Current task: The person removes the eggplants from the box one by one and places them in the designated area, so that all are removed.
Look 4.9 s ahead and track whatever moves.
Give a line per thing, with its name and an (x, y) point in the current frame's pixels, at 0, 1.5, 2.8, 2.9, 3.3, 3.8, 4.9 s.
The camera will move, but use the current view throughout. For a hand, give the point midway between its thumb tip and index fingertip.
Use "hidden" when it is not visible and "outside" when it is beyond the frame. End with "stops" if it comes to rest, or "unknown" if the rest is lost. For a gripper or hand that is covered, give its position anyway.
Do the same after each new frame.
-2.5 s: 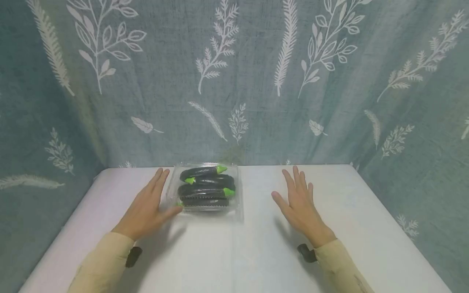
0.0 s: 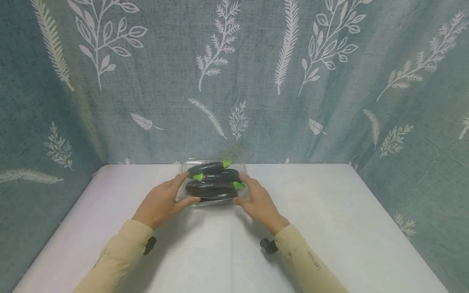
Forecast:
left hand: (189, 186) (186, 186) (177, 167) (178, 165) (180, 158) (182, 148) (174, 158)
right hand: (231, 187) (230, 190) (242, 169) (242, 168) (241, 162) (241, 156) (244, 162)

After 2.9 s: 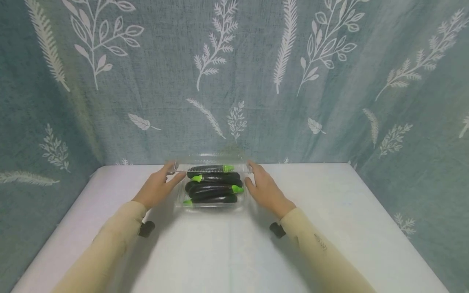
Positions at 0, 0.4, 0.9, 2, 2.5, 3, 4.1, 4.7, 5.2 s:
dark eggplant with green stem: (214, 190) (214, 190) (214, 190) (214, 190) (214, 190) (214, 190) (204, 191) (204, 190) (208, 185)
left hand: (176, 166) (179, 158) (180, 149) (172, 158) (165, 180) (181, 188) (184, 191) stops
right hand: (241, 168) (240, 162) (240, 156) (243, 162) (244, 168) (232, 163) (201, 190) (201, 188) (204, 183)

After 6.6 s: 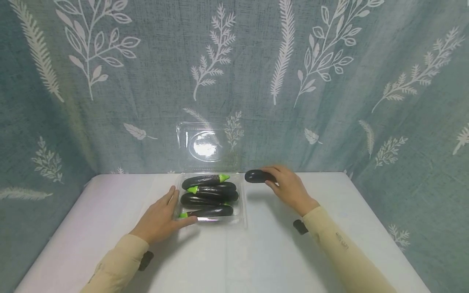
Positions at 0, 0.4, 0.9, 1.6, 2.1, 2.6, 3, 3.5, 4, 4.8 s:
dark eggplant with green stem: (265, 177) (271, 178) (269, 188) (277, 199) stops
right hand: (257, 176) (264, 176) (265, 184) (262, 179) (243, 173) (221, 181) (212, 186) (213, 188) (214, 192) (212, 193)

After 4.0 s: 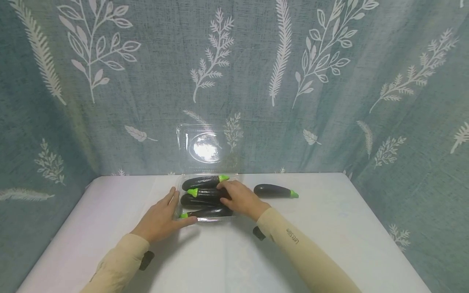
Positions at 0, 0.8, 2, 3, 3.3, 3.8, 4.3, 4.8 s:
dark eggplant with green stem: (211, 194) (211, 196) (226, 183) (263, 186) (269, 188) (275, 190) (274, 198) (274, 200)
right hand: (213, 193) (212, 194) (226, 184) (260, 186) (267, 189) (273, 192) (273, 198) (274, 200)

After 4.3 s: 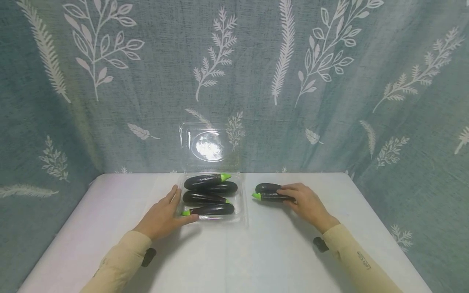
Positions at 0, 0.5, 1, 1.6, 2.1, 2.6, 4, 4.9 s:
right hand: (274, 197) (276, 199) (276, 199) (270, 193) (250, 184) (228, 176) (200, 175) (199, 187)

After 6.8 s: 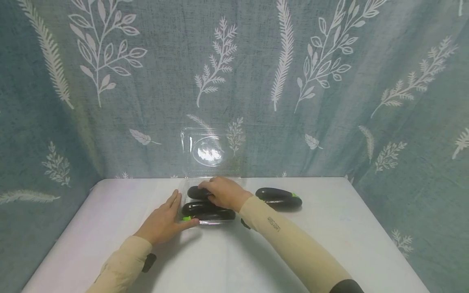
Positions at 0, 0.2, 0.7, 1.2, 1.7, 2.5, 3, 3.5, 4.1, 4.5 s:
dark eggplant with green stem: (205, 192) (203, 193) (204, 195) (209, 192) (232, 186) (267, 191) (276, 199) (277, 210) stops
right hand: (198, 192) (196, 194) (200, 196) (209, 192) (233, 189) (265, 192) (272, 200) (272, 210) stops

